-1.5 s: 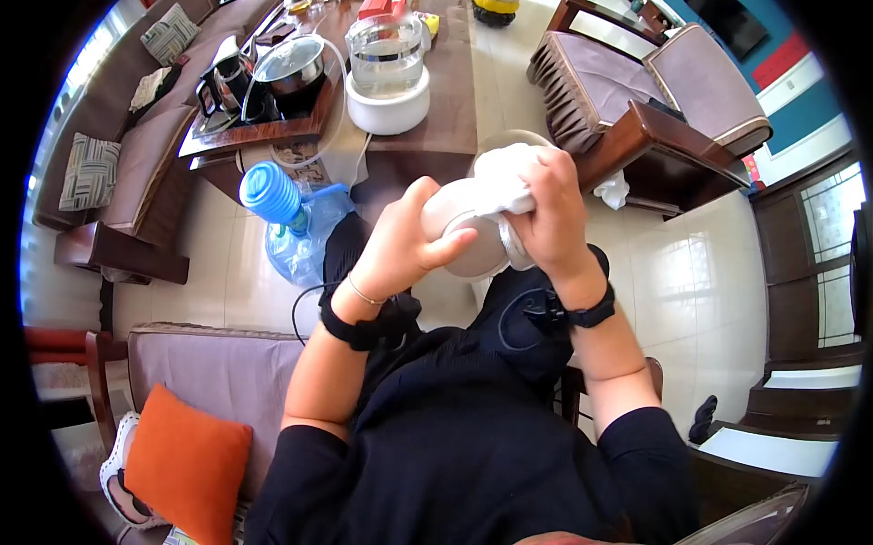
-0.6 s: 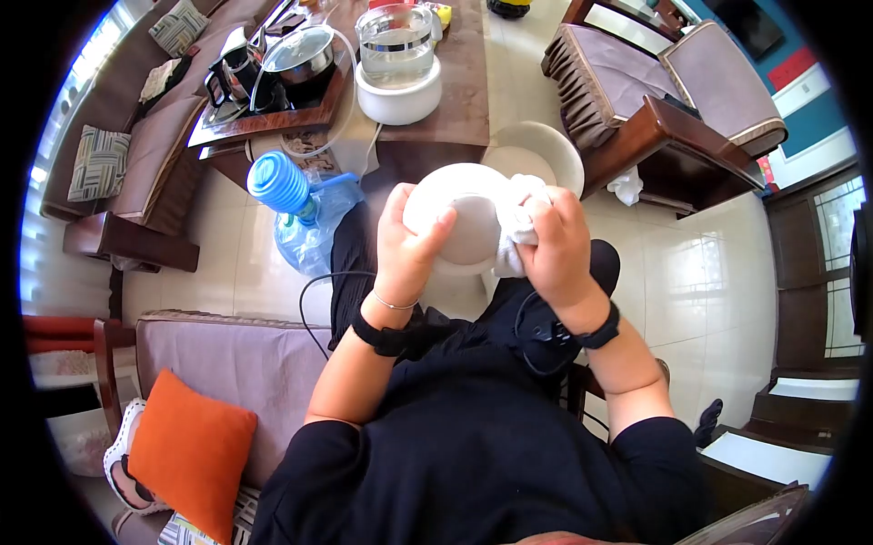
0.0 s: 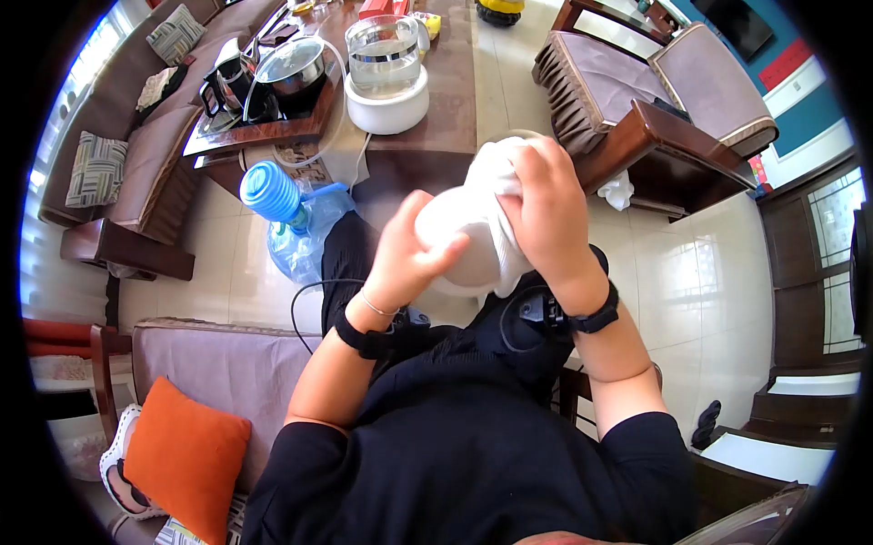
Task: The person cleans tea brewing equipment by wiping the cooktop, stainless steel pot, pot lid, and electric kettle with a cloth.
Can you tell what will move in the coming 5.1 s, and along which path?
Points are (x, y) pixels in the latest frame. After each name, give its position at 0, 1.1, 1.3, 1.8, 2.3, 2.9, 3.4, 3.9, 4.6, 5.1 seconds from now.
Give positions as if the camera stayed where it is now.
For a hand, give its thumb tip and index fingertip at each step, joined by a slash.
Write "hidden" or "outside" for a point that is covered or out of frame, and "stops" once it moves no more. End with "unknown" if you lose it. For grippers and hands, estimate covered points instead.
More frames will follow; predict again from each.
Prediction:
white round kettle lid: (461, 240) (487, 257) (453, 250) (439, 269) (435, 297) (431, 219) (454, 298) (418, 222) (431, 247) (417, 204)
white cloth: (496, 184) (516, 178) (541, 170) (457, 233) (463, 260) (476, 221) (428, 240) (467, 241) (433, 200) (459, 215)
left hand: (468, 235)/(445, 216) (485, 260)/(451, 242) (436, 240)/(422, 229) (439, 249)/(427, 229) (457, 284)/(451, 239) (421, 210)/(415, 198) (463, 270)/(455, 232) (404, 211)/(398, 202) (403, 213)/(414, 196) (374, 195)/(395, 189)
right hand: (500, 184)/(509, 152) (522, 148)/(530, 134) (567, 141)/(571, 133) (482, 251)/(467, 212) (457, 257)/(456, 232) (480, 210)/(479, 191) (440, 230)/(436, 209) (466, 234)/(468, 211) (448, 197)/(439, 175) (456, 199)/(463, 161)

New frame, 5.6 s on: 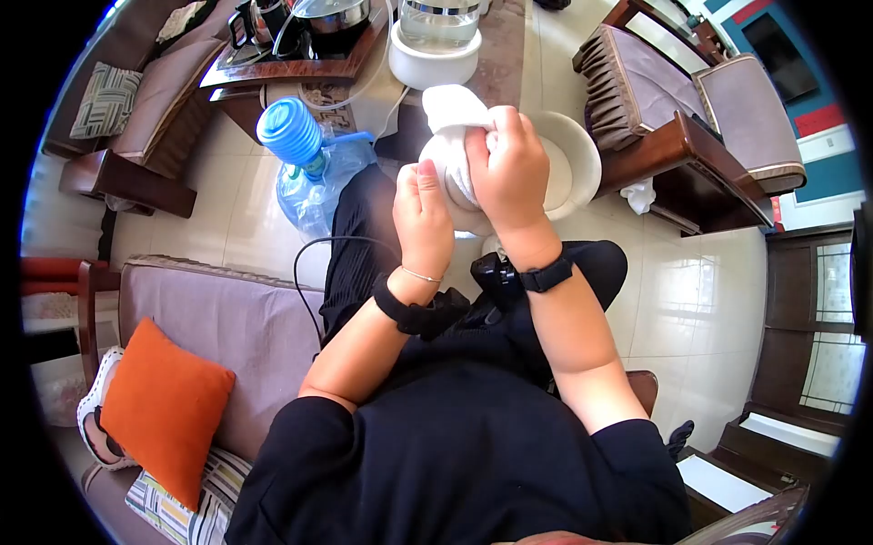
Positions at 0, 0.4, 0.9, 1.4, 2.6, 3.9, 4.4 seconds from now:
white round kettle lid: (461, 198) (465, 161) (468, 174) (472, 177) (469, 206) (520, 193) (512, 219)
white cloth: (456, 136) (536, 112) (534, 106) (553, 135) (521, 207) (589, 190) (580, 202)
left hand: (422, 168)/(437, 166) (411, 144)/(438, 151) (412, 148)/(444, 149) (448, 170)/(476, 162) (460, 164)/(448, 155) (491, 177)/(516, 162) (516, 232)/(506, 181)
right hand: (473, 130)/(487, 121) (544, 114)/(555, 110) (545, 87)/(554, 87) (573, 137)/(570, 119) (526, 212)/(531, 188) (573, 212)/(582, 180) (575, 221)/(581, 182)

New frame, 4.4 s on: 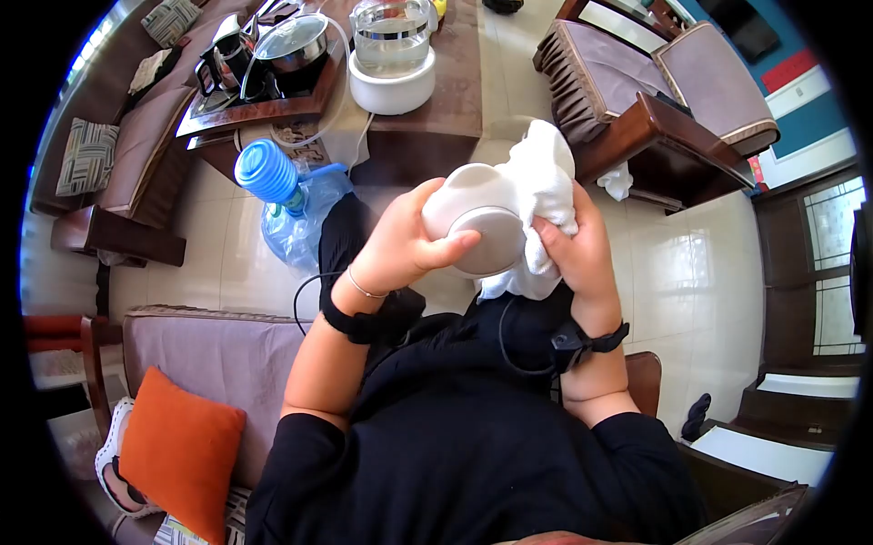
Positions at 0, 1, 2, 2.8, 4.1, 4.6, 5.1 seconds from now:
white round kettle lid: (477, 225) (454, 224) (384, 12) (394, 10) stops
white cloth: (540, 198) (438, 194) (468, 128) (485, 132) (422, 54) (444, 80) (449, 94)
left hand: (481, 236)/(468, 190) (476, 250)/(480, 211) outside/(342, 3) (402, 3)/outside (410, 6)/outside stops
right hand: (537, 216)/(539, 179) (449, 203)/(459, 164) (462, 120)/(469, 121) (482, 126)/(490, 125) (423, 38)/(422, 44) (435, 60)/(434, 55) (424, 80)/(431, 75)

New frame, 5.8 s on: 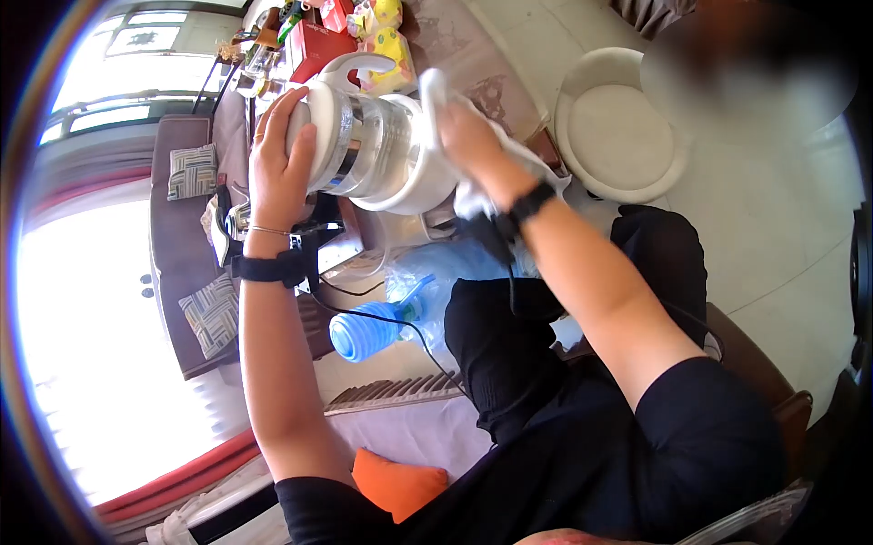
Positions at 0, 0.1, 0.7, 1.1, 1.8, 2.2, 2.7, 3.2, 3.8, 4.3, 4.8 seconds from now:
white cloth: (457, 136) (486, 172) (449, 179) (462, 182) (450, 165) (442, 151) (445, 225) (269, 179) (327, 286) (357, 214) (382, 242)
left hand: (307, 126)/(301, 91) (306, 127)/(302, 93) (307, 119)/(300, 91) (227, 134)/(245, 109) (318, 204)/(344, 175) (379, 209)/(343, 178) (393, 212)/(340, 186) (436, 193)/(365, 209) (435, 194)/(414, 181) (426, 209)/(402, 195) (439, 211)/(430, 187)
right hand: (437, 107)/(433, 116) (442, 170)/(452, 152) (435, 170)/(441, 163) (454, 131)/(451, 137) (437, 128)/(437, 120) (429, 129)/(435, 128) (444, 207)/(442, 178) (265, 200)/(233, 155) (360, 292)/(324, 303) (346, 230)/(338, 221) (411, 249)/(385, 244)

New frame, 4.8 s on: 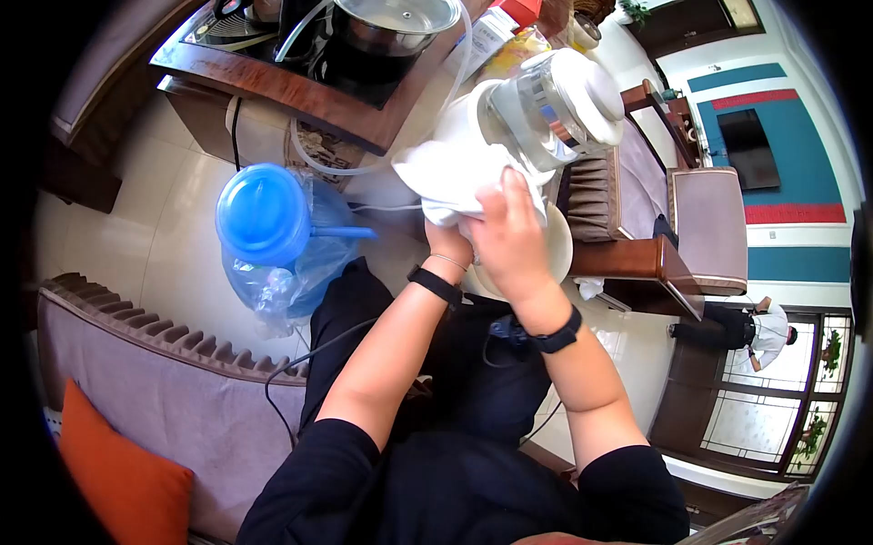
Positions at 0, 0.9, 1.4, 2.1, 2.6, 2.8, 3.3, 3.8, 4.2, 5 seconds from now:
white cloth: (461, 177) (490, 233) (466, 299) (478, 126) (455, 176) (472, 199) (467, 113) (462, 143) (485, 176) (475, 229)
left hand: (463, 197)/(466, 173) (482, 230)/(454, 205) (451, 261)/(461, 255) (484, 126)/(469, 106) (482, 196)/(472, 190) (511, 220)/(503, 192) (460, 92)/(462, 101) (504, 170)/(482, 149) (526, 200)/(508, 165) (481, 217)/(478, 192)
right hand: (475, 210)/(483, 186) (519, 250)/(532, 239) (535, 294)/(513, 284) (617, 137)/(626, 108) (614, 138)/(623, 108) (610, 133)/(620, 108) (605, 121)/(618, 105) (599, 122)/(612, 106) (589, 115)/(610, 103) (555, 234)/(555, 208)

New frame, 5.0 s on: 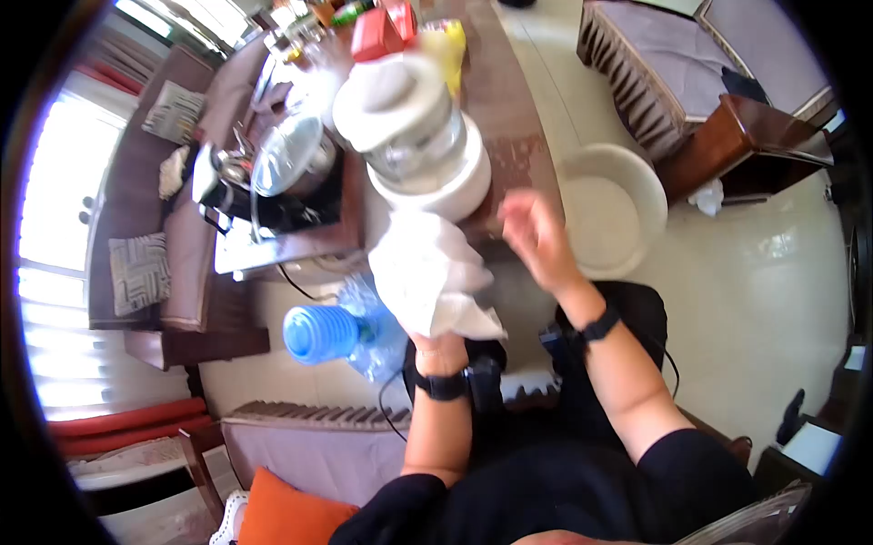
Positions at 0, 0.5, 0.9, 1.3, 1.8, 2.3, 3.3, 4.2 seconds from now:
white cloth: (428, 272) (481, 267) (650, 181) (476, 124) (499, 146) (476, 129) (486, 143) (427, 90)
left hand: (420, 263)/(416, 240) (452, 291)/(458, 262) (415, 227)/(382, 202) (389, 193)/(392, 180) (371, 186)/(384, 168) (371, 189)/(388, 170) (365, 182)/(383, 163) (377, 183)/(397, 164)
right hand: (504, 227)/(510, 192) (620, 261)/(590, 228) (663, 167)/(633, 151) (462, 102)/(456, 98) (478, 137)/(473, 135) (459, 110)/(455, 109) (443, 115)/(443, 121) (424, 104)/(427, 109)

